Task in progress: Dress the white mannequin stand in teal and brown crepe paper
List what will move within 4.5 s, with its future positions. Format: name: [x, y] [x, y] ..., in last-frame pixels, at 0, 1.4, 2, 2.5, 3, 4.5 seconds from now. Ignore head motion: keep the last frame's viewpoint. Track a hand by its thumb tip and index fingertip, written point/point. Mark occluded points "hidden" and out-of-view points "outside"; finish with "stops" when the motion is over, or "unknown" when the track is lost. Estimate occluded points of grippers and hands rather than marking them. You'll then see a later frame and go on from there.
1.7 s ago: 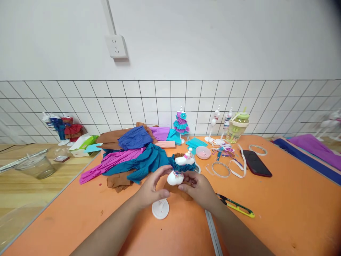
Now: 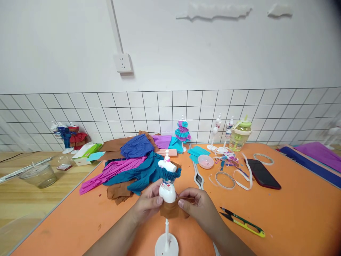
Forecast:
white mannequin stand with ruffled teal and brown top: [167, 192] [173, 183] [175, 185] [171, 188] stops
small brown crepe paper strip: [170, 210] [178, 198] [179, 200] [177, 205] [178, 208] [183, 196]
left hand: [163, 202]/[172, 191] [172, 189]/[176, 177] [177, 197]/[177, 184] [176, 198]/[173, 188] [180, 200]/[175, 189] [182, 195]/[177, 184]
right hand: [177, 203]/[177, 202] [179, 194]/[180, 197] [182, 192]/[187, 199] [183, 197]/[182, 194] [180, 196]/[183, 196] [184, 205]/[181, 203]

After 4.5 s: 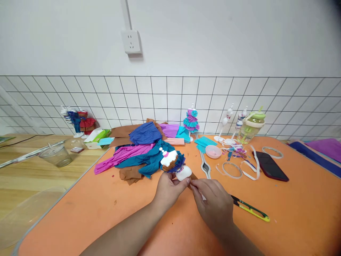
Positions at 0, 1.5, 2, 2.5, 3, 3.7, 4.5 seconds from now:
white mannequin stand with ruffled teal and brown top: [183, 173] [184, 174] [182, 174] [184, 175] [185, 176] [187, 180] [184, 176]
small brown crepe paper strip: [193, 180] [195, 186] [193, 183] [196, 182] [194, 183] [197, 190] [195, 186]
left hand: [193, 178]/[187, 169] [192, 184]/[187, 169] [189, 184]/[183, 167] [189, 185]/[183, 169] [189, 185]/[183, 170] [193, 190]/[189, 171] [192, 187]/[185, 169]
right hand: [195, 187]/[191, 186] [235, 188]/[238, 190] [199, 183]/[198, 185] [208, 176]/[206, 180] [196, 180]/[196, 184] [199, 187]/[199, 188] [202, 192]/[195, 183]

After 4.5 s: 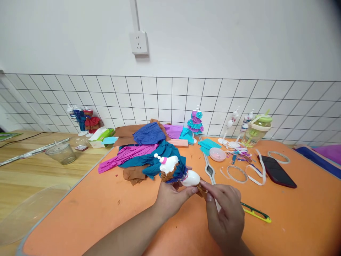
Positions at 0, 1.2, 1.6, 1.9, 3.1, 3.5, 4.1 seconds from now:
white mannequin stand with ruffled teal and brown top: [191, 178] [191, 184] [182, 172] [182, 178] [184, 152] [188, 153] [182, 160]
small brown crepe paper strip: [201, 189] [202, 202] [188, 187] [185, 197] [182, 163] [184, 164] [180, 174]
left hand: [199, 190]/[191, 172] [197, 201]/[193, 179] [188, 183]/[184, 171] [187, 196]/[188, 180] [180, 162]/[179, 173] [180, 165]/[177, 162] [180, 165]/[179, 164]
right hand: [209, 196]/[202, 187] [198, 190]/[199, 179] [194, 178]/[188, 174] [189, 190]/[188, 186] [186, 158]/[181, 154] [186, 157]/[183, 154] [181, 166]/[180, 157]

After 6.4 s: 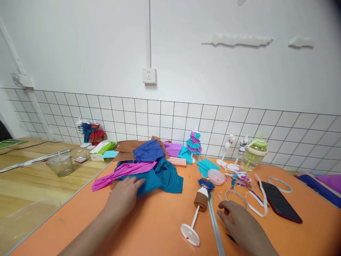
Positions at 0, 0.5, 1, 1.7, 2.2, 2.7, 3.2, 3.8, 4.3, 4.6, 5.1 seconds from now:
large teal crepe paper sheet: [155, 178] [152, 174] [135, 167] [147, 193] [147, 201] [146, 212] [142, 213] [149, 187] [152, 182] [155, 182] [156, 182]
magenta crepe paper sheet: [124, 171] [124, 171] [138, 151] [124, 175] [124, 175] [124, 175] [124, 175] [128, 159] [148, 164] [142, 165] [126, 168]
dark blue crepe paper sheet: [149, 151] [149, 151] [147, 145] [150, 152] [150, 152] [150, 152] [150, 152] [150, 152] [150, 152] [156, 150] [152, 158]
left hand: [135, 191]/[145, 184] [133, 180]/[138, 172] [100, 167]/[105, 164] [150, 203]/[154, 184] [139, 183]/[143, 175] [148, 181]/[147, 174] [146, 186]/[147, 173] [141, 166]/[141, 159] [143, 164]/[143, 162] [153, 159]/[155, 145] [149, 168]/[151, 157]
right hand: [220, 211]/[219, 211] [171, 190]/[175, 183] [179, 175]/[181, 171] [163, 183]/[158, 178] [134, 237]/[138, 207] outside/[127, 230] outside/[125, 248] [137, 250]/[136, 231] [140, 234]/[148, 209] [141, 232]/[139, 221] [146, 225]/[150, 201]

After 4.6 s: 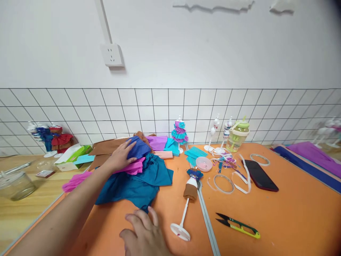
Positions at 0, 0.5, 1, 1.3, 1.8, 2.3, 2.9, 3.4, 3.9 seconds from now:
large teal crepe paper sheet: [137, 186] [138, 186] [134, 188] [126, 208] [125, 211] [132, 231] [136, 222] [137, 207] [143, 204]
magenta crepe paper sheet: [120, 170] [99, 177] [107, 172] [111, 170] [105, 175] [101, 198] stops
dark blue crepe paper sheet: [137, 148] [135, 157] [143, 160] [148, 162] [153, 155] [147, 167] stops
yellow and green thread snips: [239, 225] [239, 225] [239, 225] [239, 225] [239, 225] [239, 225] [236, 221] [168, 242] [158, 211]
left hand: [135, 159]/[135, 143] [132, 169]/[132, 157] unknown
right hand: [124, 248]/[122, 235] [130, 238]/[132, 209] outside/[127, 224] outside/[120, 235] outside/[126, 237] [192, 240]/[191, 242] [236, 222]/[237, 223] [165, 214]/[163, 213] [157, 198]/[160, 198]

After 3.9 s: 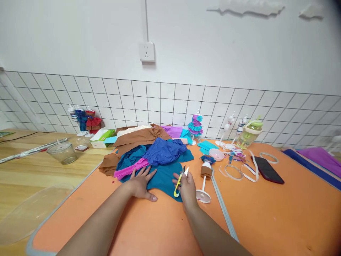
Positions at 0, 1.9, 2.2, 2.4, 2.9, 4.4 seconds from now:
large teal crepe paper sheet: [164, 178] [166, 176] [166, 185] [167, 183] [169, 182] [166, 177]
yellow and green thread snips: [180, 181] [183, 206] [195, 202] [202, 204] [183, 237] [175, 236]
left hand: [156, 199]/[156, 170] [169, 187]/[167, 192] [169, 200]/[171, 176] [166, 198]/[166, 172] [166, 208]/[168, 191] [174, 196]/[172, 199]
right hand: [180, 171]/[180, 173] [180, 188]/[181, 197] [181, 201]/[188, 193] [188, 200]/[197, 193] [181, 214]/[176, 227] [179, 208]/[171, 218]

